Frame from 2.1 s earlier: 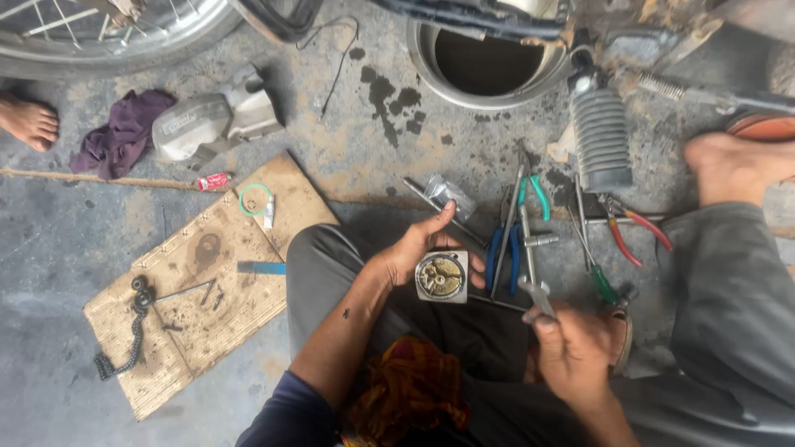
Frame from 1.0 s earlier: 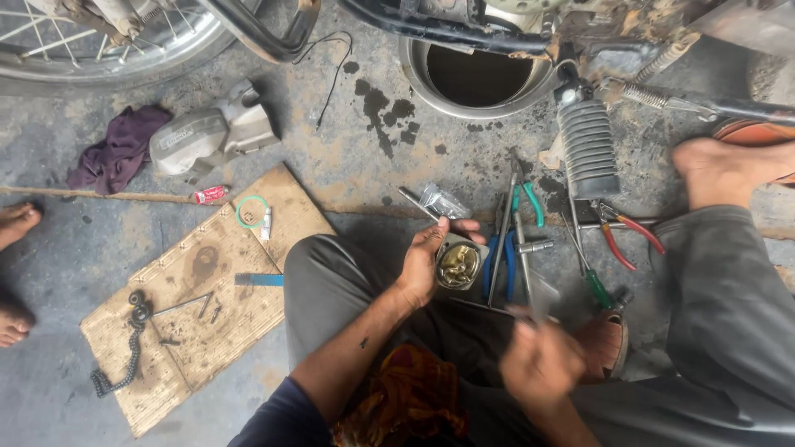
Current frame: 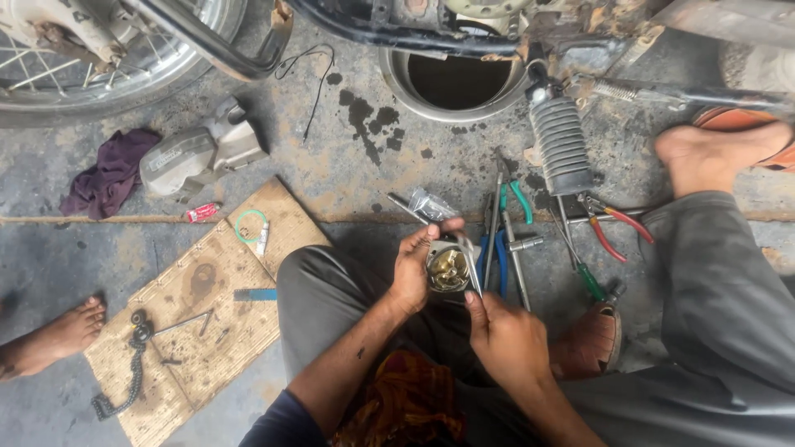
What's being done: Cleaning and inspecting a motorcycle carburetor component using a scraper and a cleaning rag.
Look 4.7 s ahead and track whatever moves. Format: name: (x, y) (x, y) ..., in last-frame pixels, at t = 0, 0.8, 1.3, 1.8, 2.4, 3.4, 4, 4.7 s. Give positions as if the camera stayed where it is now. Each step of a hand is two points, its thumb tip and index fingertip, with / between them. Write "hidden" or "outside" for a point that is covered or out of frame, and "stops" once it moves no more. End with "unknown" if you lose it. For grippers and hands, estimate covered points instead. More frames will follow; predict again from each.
square metal carburetor component: (448, 267) (447, 276) (451, 283) (447, 284) (447, 282) (452, 272) stops
steel open-end wrench: (473, 276) (498, 275) (549, 302) (518, 288) (496, 287) (578, 301) (518, 280) (519, 299)
left hand: (432, 228)/(458, 225) (401, 213)/(458, 248) (406, 209)/(469, 258) (401, 209)/(465, 259) (404, 208)/(465, 256) (407, 210)/(458, 246) (417, 215)/(448, 241) (433, 221)/(450, 236)
right hand: (472, 299)/(484, 315) (507, 297)/(510, 301) (536, 319)/(525, 314) (511, 310)/(512, 324) (498, 311)/(506, 326) (551, 312)/(534, 326) (509, 305)/(504, 324) (495, 310)/(502, 324)

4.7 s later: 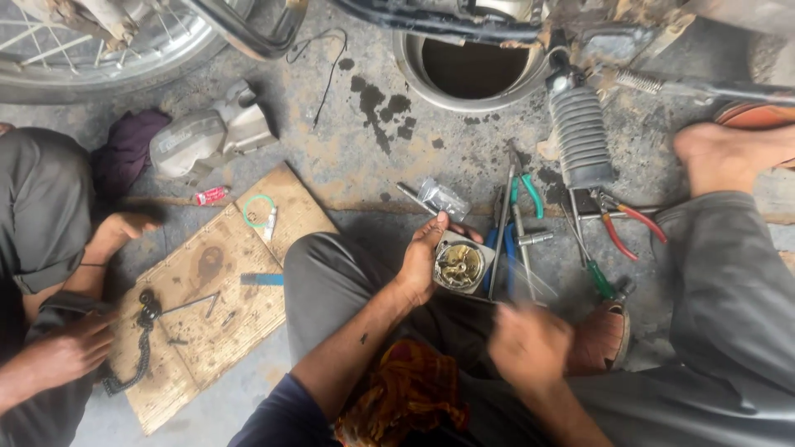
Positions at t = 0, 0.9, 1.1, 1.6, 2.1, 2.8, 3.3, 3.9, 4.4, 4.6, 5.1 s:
steel open-end wrench: (528, 296) (544, 301) (493, 272) (492, 279) (494, 277) (498, 270) (488, 280) (487, 281) (489, 280) (549, 281) (517, 279)
left hand: (442, 214)/(458, 230) (427, 216)/(449, 229) (423, 212)/(447, 226) (416, 207)/(453, 235) (421, 208)/(456, 241) (420, 205)/(457, 236) (420, 204)/(454, 232) (418, 210)/(450, 234) (420, 211)/(452, 238) (418, 202)/(455, 234) (424, 206)/(460, 245)
right hand: (503, 306)/(509, 321) (527, 316)/(524, 333) (494, 291)/(512, 318) (508, 302)/(519, 304) (506, 301)/(524, 314) (512, 292)/(528, 305) (493, 304)/(513, 320) (494, 308)/(509, 327) (487, 304)/(511, 320) (538, 287)/(537, 305) (521, 292)/(543, 307)

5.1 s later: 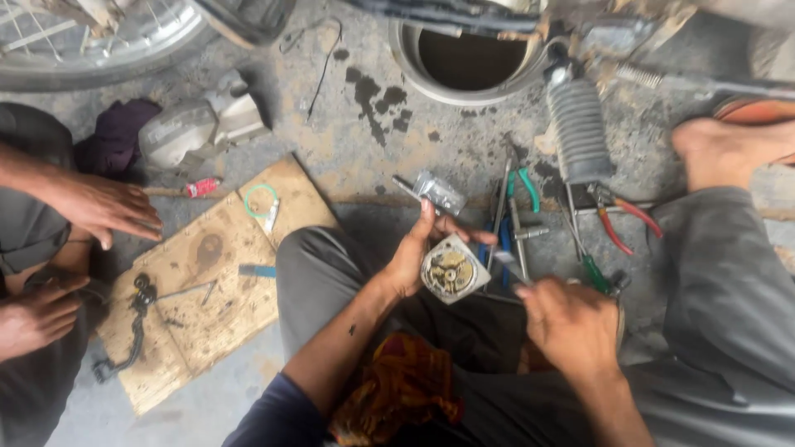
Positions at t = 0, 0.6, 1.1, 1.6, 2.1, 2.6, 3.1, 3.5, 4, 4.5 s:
square metal carburetor component: (453, 271) (454, 269) (458, 262) (395, 225) (407, 227) (426, 236) (422, 242) (421, 241) (423, 237) (410, 236)
steel open-end wrench: (515, 273) (540, 287) (540, 250) (529, 256) (549, 291) stops
orange and red patterned rag: (397, 387) (397, 387) (397, 387) (397, 387) (389, 390) (397, 350) (405, 359) (412, 352) (402, 360) (421, 354)
left hand: (422, 201)/(458, 240) (421, 201)/(458, 239) (436, 206)/(469, 238) (434, 211)/(425, 212) (371, 199)/(411, 185) (392, 217)/(448, 199) (405, 231)/(460, 226) (406, 232)/(438, 193) (425, 257)/(452, 215) (391, 225)/(415, 187)
right hand: (519, 286)/(541, 301) (534, 294)/(546, 305) (544, 265)/(531, 273) (534, 265)/(525, 272) (428, 402)/(428, 378) (433, 256)/(439, 241) (424, 272)/(420, 262) (466, 275)/(456, 270) (419, 279)/(420, 263) (472, 277)/(467, 271)

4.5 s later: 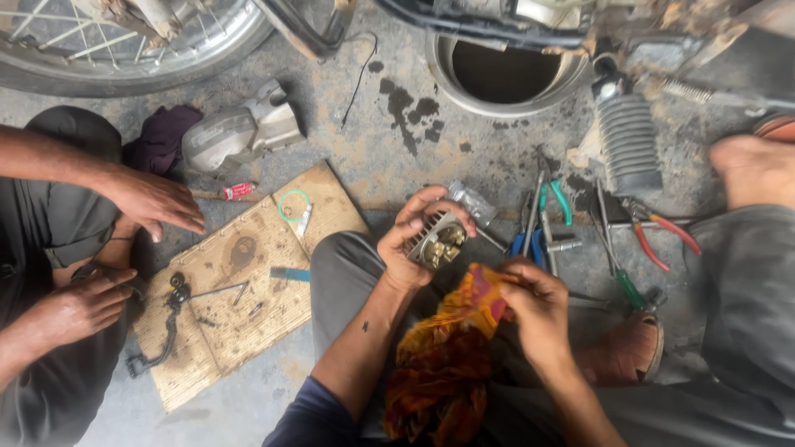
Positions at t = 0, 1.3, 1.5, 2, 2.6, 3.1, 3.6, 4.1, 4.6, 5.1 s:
square metal carburetor component: (439, 241) (439, 236) (435, 241) (440, 246) (437, 245) (432, 245) (443, 253) (454, 251) (452, 255) (438, 250)
orange and red patterned rag: (445, 360) (428, 354) (436, 360) (443, 358) (446, 364) (433, 379) (428, 375) (437, 369) (438, 373) (443, 365)
left hand: (420, 230)/(446, 194) (411, 202)/(446, 208) (407, 203)/(435, 212) (429, 228)/(425, 192) (423, 232)/(418, 201) (417, 227)/(412, 203) (430, 228)/(436, 218) (462, 250)/(466, 239) (451, 235)/(460, 228) (400, 207)/(421, 202)
right hand: (496, 287)/(491, 280) (419, 298)/(429, 270) (449, 314)/(444, 293) (476, 267)/(481, 257) (480, 290)/(479, 281) (444, 323)/(444, 316) (442, 294)/(440, 272) (452, 292)/(446, 284) (472, 278)/(459, 268) (489, 283)/(490, 271)

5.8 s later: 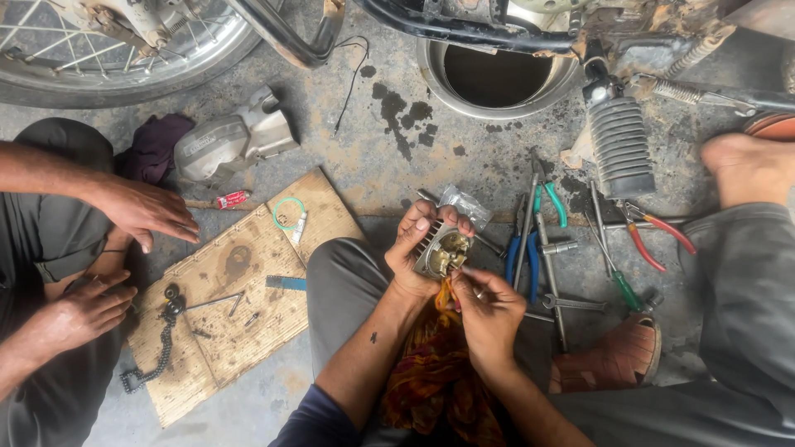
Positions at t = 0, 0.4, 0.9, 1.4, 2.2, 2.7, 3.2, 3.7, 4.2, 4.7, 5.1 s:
square metal carburetor component: (443, 251) (442, 251) (435, 247) (451, 245) (490, 238) (469, 228) (444, 182) (661, 131) (728, 130) (752, 136) (727, 135)
orange and red patterned rag: (432, 366) (437, 369) (454, 346) (444, 368) (497, 296) stops
blue hacksaw blade scraper: (287, 282) (287, 282) (287, 282) (287, 282) (282, 287) (261, 310) (573, 274) outside outside outside outside
left hand: (423, 221)/(432, 222) (416, 216)/(424, 218) (381, 204)/(424, 201) (411, 209)/(438, 208) (324, 274)/(334, 263) (135, 278)/(148, 264) (409, 144)/(440, 130) (650, 87)/(664, 70) (726, 90)/(739, 79) (753, 124)/(777, 95) (725, 131)/(754, 97)
right hand: (457, 278)/(459, 268) (465, 268)/(473, 255) (528, 252)/(536, 236) (463, 320)/(464, 305) (303, 300)/(309, 294) (282, 298)/(279, 297) (601, 272)/(550, 201) outside (770, 168)/(790, 155) outside outside

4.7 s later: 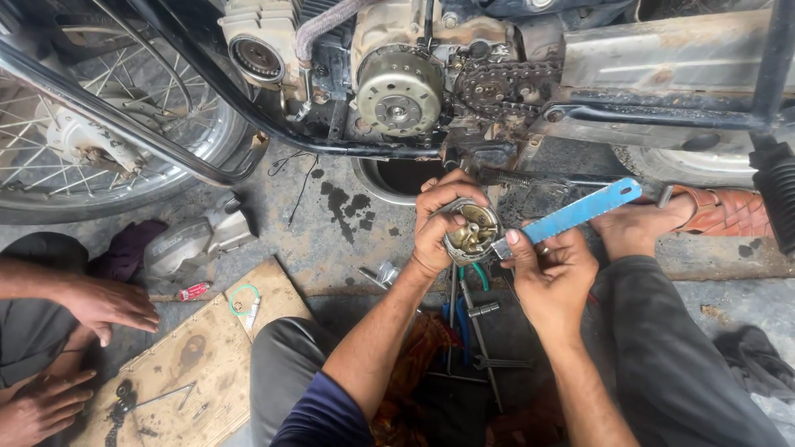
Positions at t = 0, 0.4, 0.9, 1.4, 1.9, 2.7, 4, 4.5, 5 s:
blue hacksaw blade scraper: (568, 217) (567, 214) (549, 219) (564, 217) (566, 215) (559, 206) (544, 226) (562, 228) (548, 240)
left hand: (458, 224)/(483, 204) (455, 228)/(479, 205) (451, 226)/(475, 201) (455, 227)/(475, 203) (451, 227)/(474, 202) (451, 225)/(470, 204) (450, 225)/(462, 201) stops
right hand: (514, 232)/(527, 228) (511, 228)/(523, 224) (494, 235)/(507, 231) (509, 230)/(521, 226) (507, 229)/(521, 223) (503, 222)/(518, 218) (486, 240)/(501, 234) (505, 236)/(520, 233) (486, 251)/(503, 242)

